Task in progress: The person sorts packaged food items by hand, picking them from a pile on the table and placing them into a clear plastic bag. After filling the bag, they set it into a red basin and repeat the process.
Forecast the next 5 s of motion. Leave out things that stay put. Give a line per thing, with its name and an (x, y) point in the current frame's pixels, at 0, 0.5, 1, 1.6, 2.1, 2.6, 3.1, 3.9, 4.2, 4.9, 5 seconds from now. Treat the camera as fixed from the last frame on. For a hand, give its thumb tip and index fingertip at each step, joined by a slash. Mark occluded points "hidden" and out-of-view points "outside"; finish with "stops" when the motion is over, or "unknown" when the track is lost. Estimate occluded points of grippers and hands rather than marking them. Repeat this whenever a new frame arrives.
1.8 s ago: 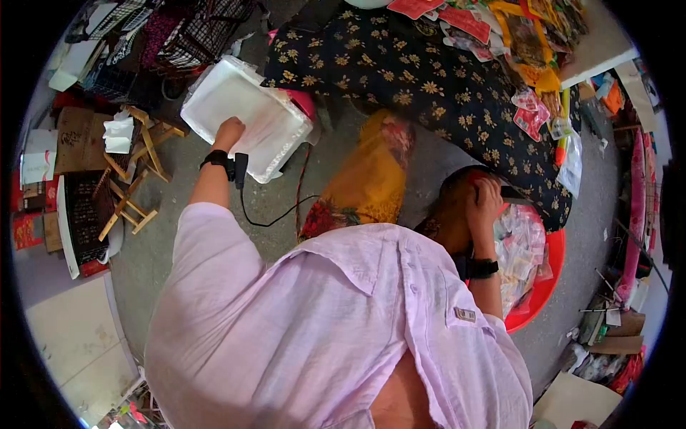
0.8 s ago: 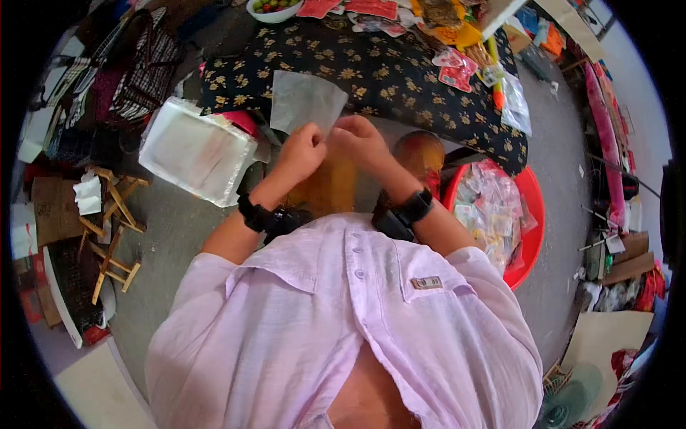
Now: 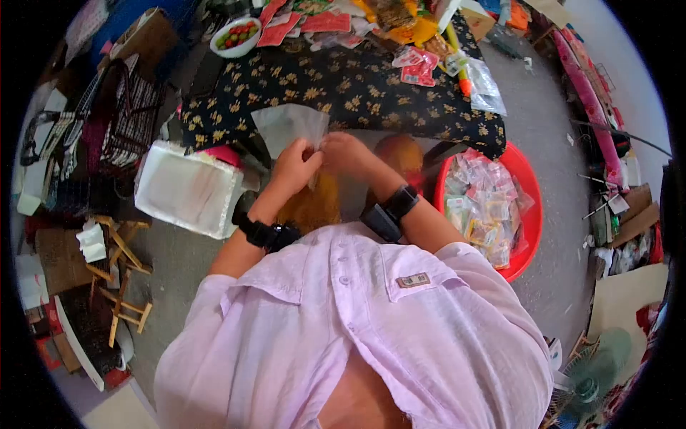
clear plastic zip bag: (289, 128) (286, 78) (300, 81) (299, 81) (298, 85) (307, 86) (302, 83) (310, 83) (299, 86) stops
clear snack packet with white label: (400, 57) (400, 57) (397, 52) (388, 18) (380, 79) (377, 85) (368, 86) (314, 81) (301, 82) stops
left hand: (320, 154)/(310, 153) (286, 97)/(286, 83) (328, 100)/(324, 99) (329, 97)/(326, 97) (333, 97)/(327, 100) (343, 97)/(341, 91) (337, 91)/(336, 83) (342, 97)/(344, 90) (335, 101)/(335, 91) stops
right hand: (322, 149)/(319, 151) (334, 97)/(333, 102) (380, 55)/(382, 53) (383, 45)/(388, 42) (385, 79)/(386, 72) (398, 76)/(398, 70) (383, 97)/(385, 96) (347, 100)/(347, 96) (349, 95)/(344, 88) (361, 39)/(370, 39) (365, 32)/(369, 35)

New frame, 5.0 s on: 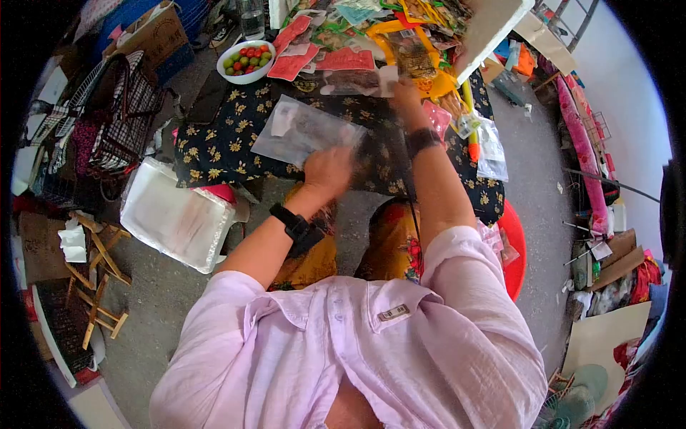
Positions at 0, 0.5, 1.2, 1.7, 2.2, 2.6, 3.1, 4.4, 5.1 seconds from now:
clear plastic zip bag: (308, 134) (308, 144) (314, 149) (316, 148) (316, 145) (328, 150) (326, 156) (406, 261) (518, 280)
clear snack packet with white label: (310, 128) (309, 137) (312, 141) (318, 142) (317, 139) hidden hidden hidden hidden
clear packet of dark snack with white label: (359, 82) (409, 151) (395, 194) (412, 185) (391, 187) (340, 156) (328, 158) hidden hidden
left hand: (346, 161)/(348, 150) (374, 169)/(362, 149) (382, 190)/(390, 179) (362, 172)/(347, 157) (351, 159)/(344, 156) (365, 168)/(359, 166) (355, 181)/(351, 176) (392, 238)/(405, 226) (315, 217)/(318, 205)
right hand: (385, 81)/(388, 84) (440, 118)/(434, 115) (420, 224)/(413, 213) (437, 200)/(435, 198) (415, 192)/(410, 189) (369, 167)/(363, 166) (357, 173)/(353, 169) (426, 252)/(430, 243) (520, 288)/(523, 288)

